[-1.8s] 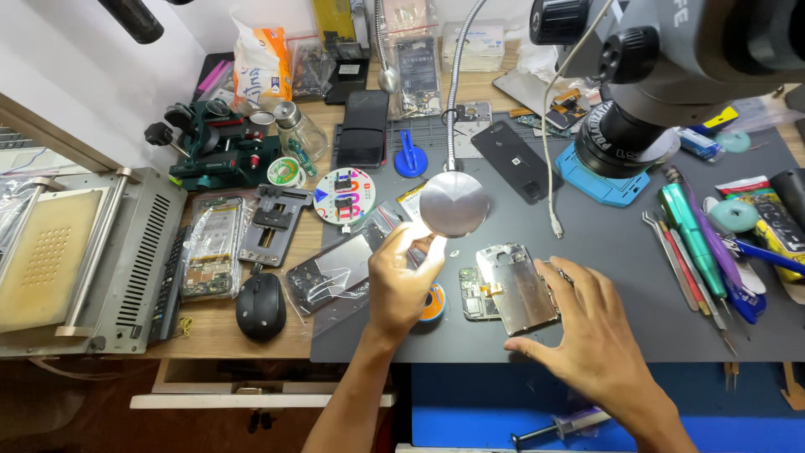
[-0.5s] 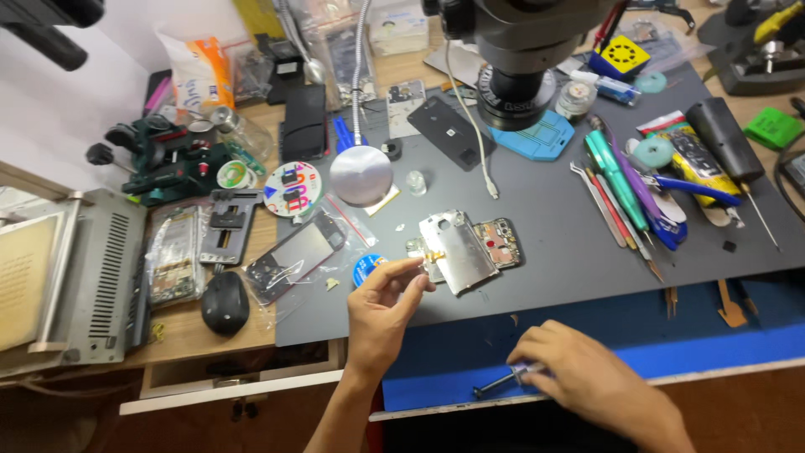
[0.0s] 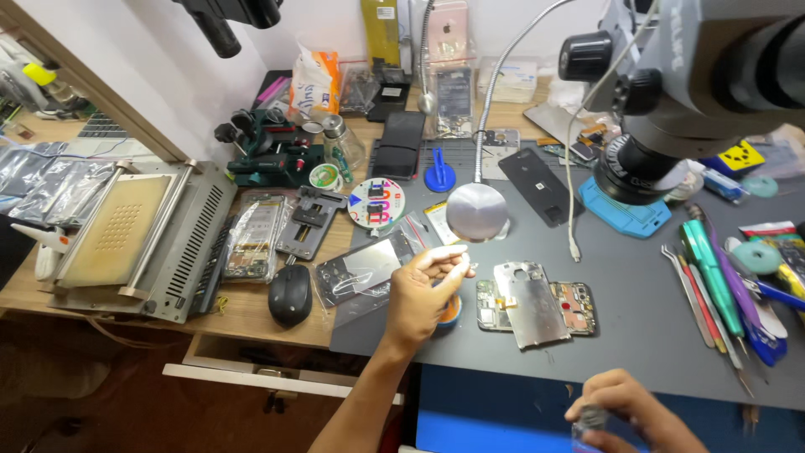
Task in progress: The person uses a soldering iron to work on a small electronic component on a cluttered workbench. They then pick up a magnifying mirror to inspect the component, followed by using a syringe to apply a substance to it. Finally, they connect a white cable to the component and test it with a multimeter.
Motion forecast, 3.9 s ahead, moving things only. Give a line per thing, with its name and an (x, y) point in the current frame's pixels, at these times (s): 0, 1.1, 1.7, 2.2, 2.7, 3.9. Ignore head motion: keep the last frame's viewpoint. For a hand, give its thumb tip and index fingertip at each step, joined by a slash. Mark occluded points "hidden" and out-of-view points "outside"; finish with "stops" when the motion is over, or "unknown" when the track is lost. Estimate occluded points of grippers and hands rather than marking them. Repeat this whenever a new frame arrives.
flux syringe with black plunger: (587, 428) (551, 276) (554, 271) (556, 269) (557, 268) (644, 291)
tiny metal connector component: (468, 254) (472, 272) (471, 274) (472, 274) (472, 273) (483, 270)
left hand: (465, 268)/(465, 255) (469, 282)/(470, 266) (467, 283)/(468, 272) (468, 283)/(469, 271) (470, 283)/(471, 269) (473, 277)/(479, 271)
right hand: (588, 433)/(582, 413) (647, 274)/(585, 294) (646, 258)/(591, 292) (648, 257)/(593, 294) (650, 256)/(592, 291) (613, 287)/(623, 279)

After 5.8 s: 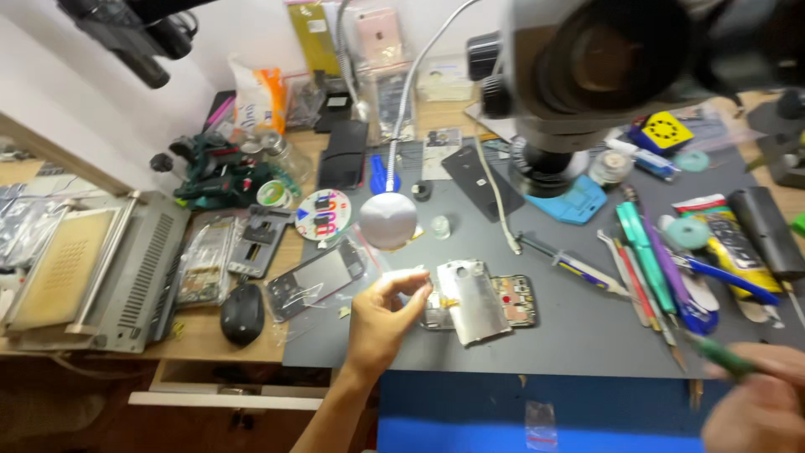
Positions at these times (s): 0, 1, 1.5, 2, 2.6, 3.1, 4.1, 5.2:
green and black soldering iron: (745, 365) (481, 292) (474, 297) stops
tiny metal connector component: (429, 281) (400, 261) stops
left hand: (429, 290)/(428, 276) (397, 269)/(396, 257) stops
right hand: (701, 347)/(688, 337) (459, 288)/(460, 277) (450, 291)/(450, 280) stops

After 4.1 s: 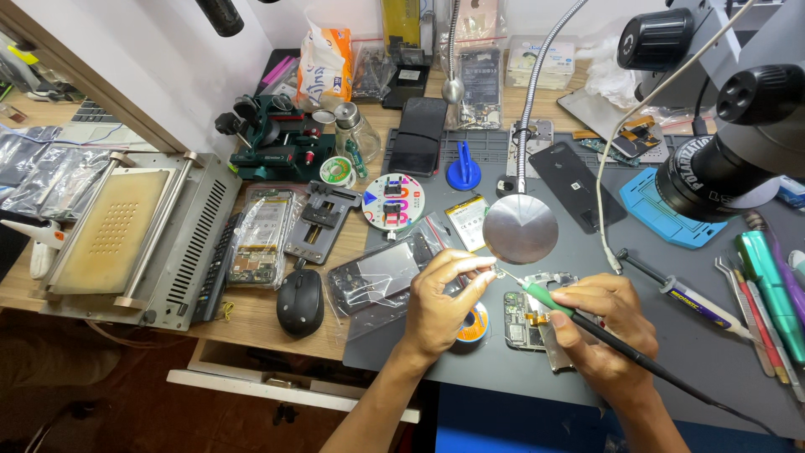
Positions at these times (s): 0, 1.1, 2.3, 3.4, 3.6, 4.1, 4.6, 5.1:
green and black soldering iron: (586, 322) (589, 321) (604, 319) stops
tiny metal connector component: (496, 267) (495, 267) (520, 262) (518, 263) (518, 263) (513, 262) stops
left hand: (490, 275)/(493, 263) (489, 275)/(492, 264) (513, 266)/(503, 264) (511, 265)/(501, 260) stops
right hand: (556, 310)/(559, 298) (559, 306)/(561, 296) (583, 306)/(588, 294) stops

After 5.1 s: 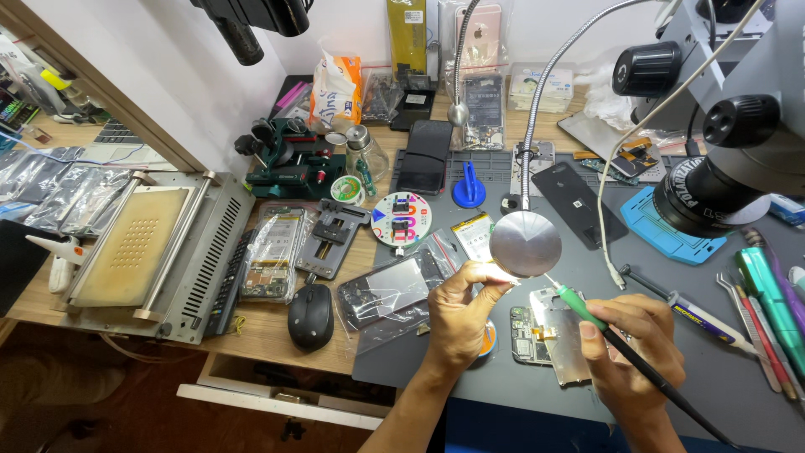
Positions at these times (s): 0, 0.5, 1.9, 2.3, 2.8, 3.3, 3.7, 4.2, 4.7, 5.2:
green and black soldering iron: (608, 333) (593, 324) (588, 321) (589, 320) (647, 337) outside outside outside hidden hidden
white charging cable: (611, 155) (611, 155) (611, 155) (611, 155) (611, 155) (611, 155) (611, 155) (611, 155) (611, 155) (612, 185)
tiny metal connector component: (516, 282) (534, 293) (535, 295) (538, 294) (554, 293) (688, 376) (762, 413) outside (654, 391) (541, 322)
left hand: (510, 282)/(506, 280) (522, 299)/(523, 293) (530, 304)/(522, 293) (529, 300)/(518, 289) (542, 301)/(539, 293) (673, 380)/(687, 374) (750, 418)/(763, 406) outside (650, 398)/(644, 387) (536, 330)/(532, 323)
right hand: (591, 321)/(596, 309) (555, 306)/(557, 293) (555, 299)/(556, 289) (559, 299)/(557, 288) (616, 324)/(631, 307) outside outside outside unknown

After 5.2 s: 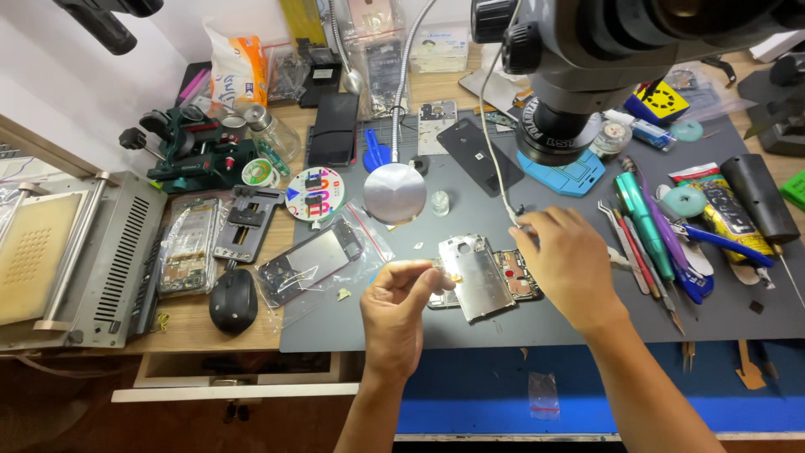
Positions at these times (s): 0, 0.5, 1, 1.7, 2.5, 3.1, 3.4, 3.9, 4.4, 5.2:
white charging cable: (484, 128) (437, 125) (445, 139) (485, 131) (467, 135) (496, 128) (491, 133) (491, 135) (504, 143) (501, 142)
left hand: (434, 273)/(431, 268) (429, 269)/(430, 265) (433, 271)/(440, 260) (439, 273)/(446, 266) (439, 274)/(451, 268) (441, 272)/(446, 267) (439, 272)/(446, 267) (440, 272)/(445, 266) (438, 274)/(440, 267) (436, 278)/(445, 278)
right hand: (518, 233)/(524, 225) (504, 236)/(505, 243) (503, 292)/(485, 266) (468, 266)/(469, 251) (480, 253)/(468, 243) (486, 260)/(493, 244) (474, 261)/(487, 250) (471, 262)/(487, 251) (465, 271)/(488, 267) (468, 278)/(475, 258)

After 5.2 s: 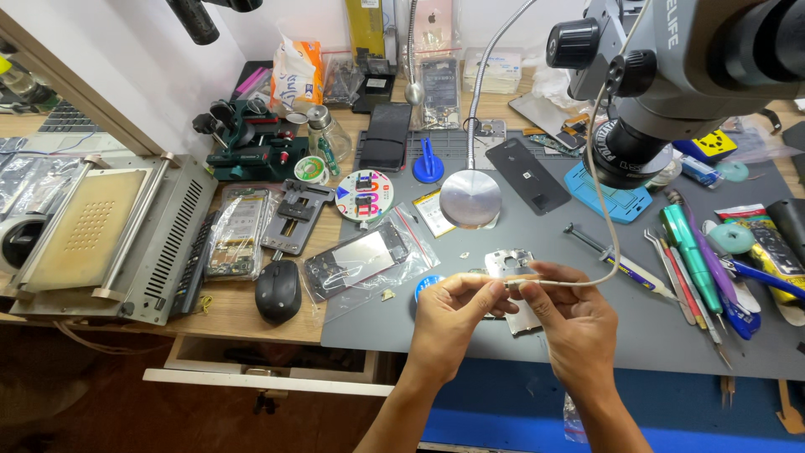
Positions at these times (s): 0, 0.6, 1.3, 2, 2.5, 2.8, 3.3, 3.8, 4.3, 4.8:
white charging cable: (590, 157) (589, 155) (588, 151) (587, 153) (584, 151) (581, 149) (581, 138) (542, 119) stops
tiny metal connector component: (506, 282) (500, 285) (504, 287) (506, 283) (509, 282) (511, 283) (482, 269) (473, 237) (469, 242) (471, 246)
left hand: (500, 284)/(507, 286) (492, 282)/(496, 287) (497, 284)/(505, 294) (501, 284)/(508, 292) (494, 282)/(509, 285) (499, 285)/(513, 286) (479, 269)/(479, 271) (465, 237)/(471, 237) (464, 248)/(466, 242) (465, 252)/(470, 244)
right hand: (527, 289)/(533, 270) (560, 282)/(551, 280) (532, 288)/(526, 278) (532, 286)/(527, 277) (536, 279)/(528, 274) (540, 278)/(531, 274) (534, 275)/(510, 267) (481, 254)/(483, 245) (479, 252)/(487, 255) (478, 258)/(482, 256)

